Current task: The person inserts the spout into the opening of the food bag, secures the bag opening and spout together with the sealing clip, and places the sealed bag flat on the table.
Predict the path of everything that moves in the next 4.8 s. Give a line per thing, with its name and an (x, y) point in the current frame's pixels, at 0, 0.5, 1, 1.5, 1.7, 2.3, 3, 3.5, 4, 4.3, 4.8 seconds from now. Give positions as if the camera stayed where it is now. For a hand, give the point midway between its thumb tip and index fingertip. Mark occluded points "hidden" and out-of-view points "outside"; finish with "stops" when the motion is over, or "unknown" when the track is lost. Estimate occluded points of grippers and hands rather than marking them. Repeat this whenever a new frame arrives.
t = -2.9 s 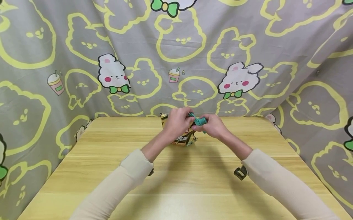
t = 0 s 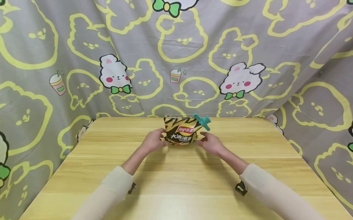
black and yellow chip bag: (181, 131) (182, 132) (182, 132) (184, 134) (184, 132) (184, 130) (186, 131) (188, 136) (187, 140) stops
teal sealing clip with spout: (203, 122) (203, 122) (204, 124) (206, 123) (205, 117) (204, 114) (205, 115) (205, 119) (204, 123) stops
left hand: (167, 138) (170, 139) (170, 140) (173, 143) (174, 143) (174, 138) (175, 139) (177, 139) (176, 142) stops
right hand: (199, 137) (196, 138) (193, 140) (197, 140) (198, 139) (199, 141) (201, 142) (202, 142) (201, 146) stops

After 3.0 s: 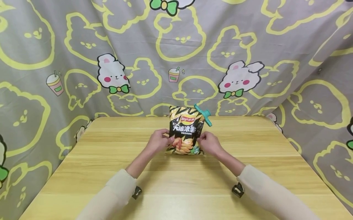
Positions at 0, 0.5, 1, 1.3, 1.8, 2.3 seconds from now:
black and yellow chip bag: (185, 131) (187, 135) (186, 139) (185, 140) stops
teal sealing clip with spout: (204, 114) (204, 118) (202, 123) (202, 124) (201, 125) (201, 127)

